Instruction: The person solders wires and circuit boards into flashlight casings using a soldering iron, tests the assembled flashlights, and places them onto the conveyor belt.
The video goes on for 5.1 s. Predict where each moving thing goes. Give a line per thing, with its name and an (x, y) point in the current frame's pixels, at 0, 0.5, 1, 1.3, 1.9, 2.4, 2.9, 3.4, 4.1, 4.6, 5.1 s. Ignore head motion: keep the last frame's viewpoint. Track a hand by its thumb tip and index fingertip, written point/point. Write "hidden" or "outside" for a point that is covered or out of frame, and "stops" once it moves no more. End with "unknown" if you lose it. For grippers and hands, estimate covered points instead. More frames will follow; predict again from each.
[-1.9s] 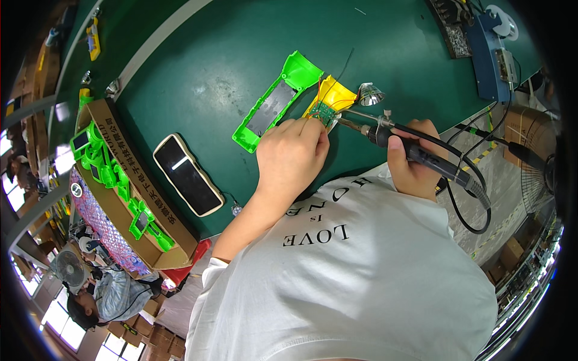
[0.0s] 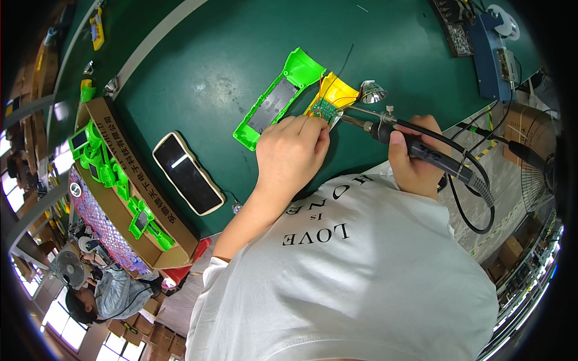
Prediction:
soldering iron with solder feed tube: (397, 139) (396, 139) (396, 138) (400, 141) (408, 134) (434, 96) (427, 74) (422, 75) (410, 62) (414, 49) (415, 60)
yellow flashlight casing with battery and wired board: (322, 113) (324, 113) (324, 112) (324, 113) (322, 110) (325, 119) (315, 129) stops
yellow flashlight casing with battery and wired board: (97, 31) (97, 31) (97, 31) (97, 31) (97, 31) (97, 31) (97, 31) (112, 11) (202, 60) (227, 85) (227, 85)
left hand: (321, 129)/(320, 128) (322, 128)/(320, 128) (322, 128)/(321, 127) (321, 127)/(321, 128) (321, 128)/(320, 126) (323, 137)/(319, 138) (143, 19)/(122, 25) (123, 26)/(105, 34) (217, 102)/(185, 93) (182, 182)/(157, 171) (145, 224)/(138, 217)
right hand: (388, 138)/(397, 127) (388, 138)/(399, 126) (388, 138)/(396, 131) (392, 140)/(400, 125) (403, 130)/(408, 121) (444, 91)/(439, 88) (436, 71)/(427, 69) (434, 69)/(424, 72) (421, 55)/(412, 59) (426, 45)/(413, 44) (429, 55)/(415, 52)

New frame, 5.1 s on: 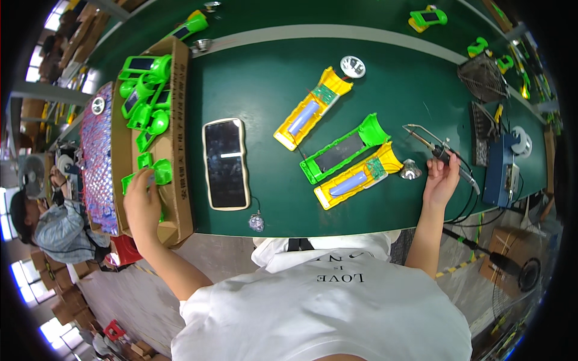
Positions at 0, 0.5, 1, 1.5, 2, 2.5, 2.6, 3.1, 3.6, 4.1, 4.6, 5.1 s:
soldering iron with solder feed tube: (443, 156) (452, 159) (453, 160) (450, 159) (389, 165) (384, 165) (383, 166) (376, 168) (377, 168) (379, 168) (376, 169) (374, 169)
yellow flashlight casing with battery and wired board: (359, 178) (359, 178) (363, 179) (343, 188) stops
left hand: (148, 184)/(146, 173) (378, 177)/(380, 166) (358, 183)/(358, 176) (326, 190)/(324, 185) (313, 181)/(311, 180) stops
right hand: (455, 155)/(446, 150) (465, 162)/(455, 154) (465, 163)/(456, 156) (468, 166)/(454, 151) (391, 165)/(396, 156) (383, 164)/(388, 156) (385, 164)/(390, 155) (372, 169)/(380, 158) (375, 168)/(382, 158) (377, 168)/(384, 158) (376, 169)/(382, 159) (372, 171)/(380, 161)

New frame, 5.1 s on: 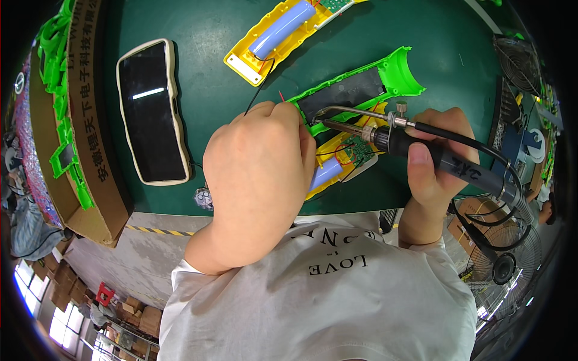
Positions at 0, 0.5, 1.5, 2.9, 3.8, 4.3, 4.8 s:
soldering iron with solder feed tube: (404, 143) (405, 143) (408, 143) (409, 137) (409, 137) (423, 132) (431, 132)

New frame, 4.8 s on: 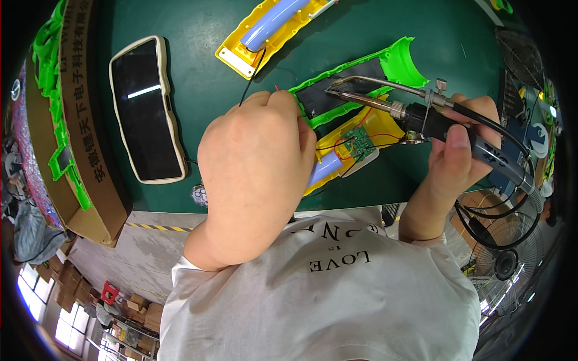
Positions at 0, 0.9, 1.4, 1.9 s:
soldering iron with solder feed tube: (434, 125) (482, 104) stops
right hand: (447, 127)/(447, 109) (497, 121)/(496, 100) (508, 131)/(500, 105) (504, 128)/(496, 103)

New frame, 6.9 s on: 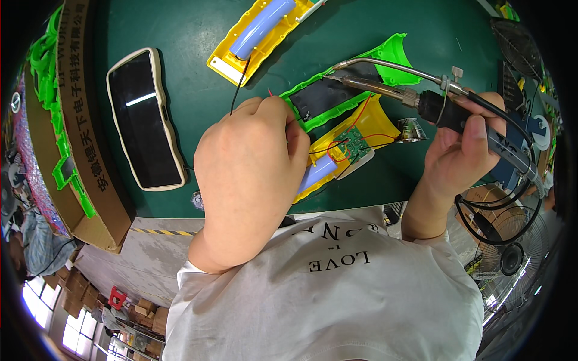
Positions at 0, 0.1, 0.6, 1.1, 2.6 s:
soldering iron with solder feed tube: (449, 114) (448, 112) (455, 68) (456, 74) (479, 119)
green flashlight casing with solar panel: (341, 87) (341, 87) (347, 84) (313, 91) (321, 87)
right hand: (469, 119)/(461, 99) (468, 115)/(459, 95) (483, 75)/(454, 51) (480, 78)/(453, 64) (507, 145)/(493, 99)

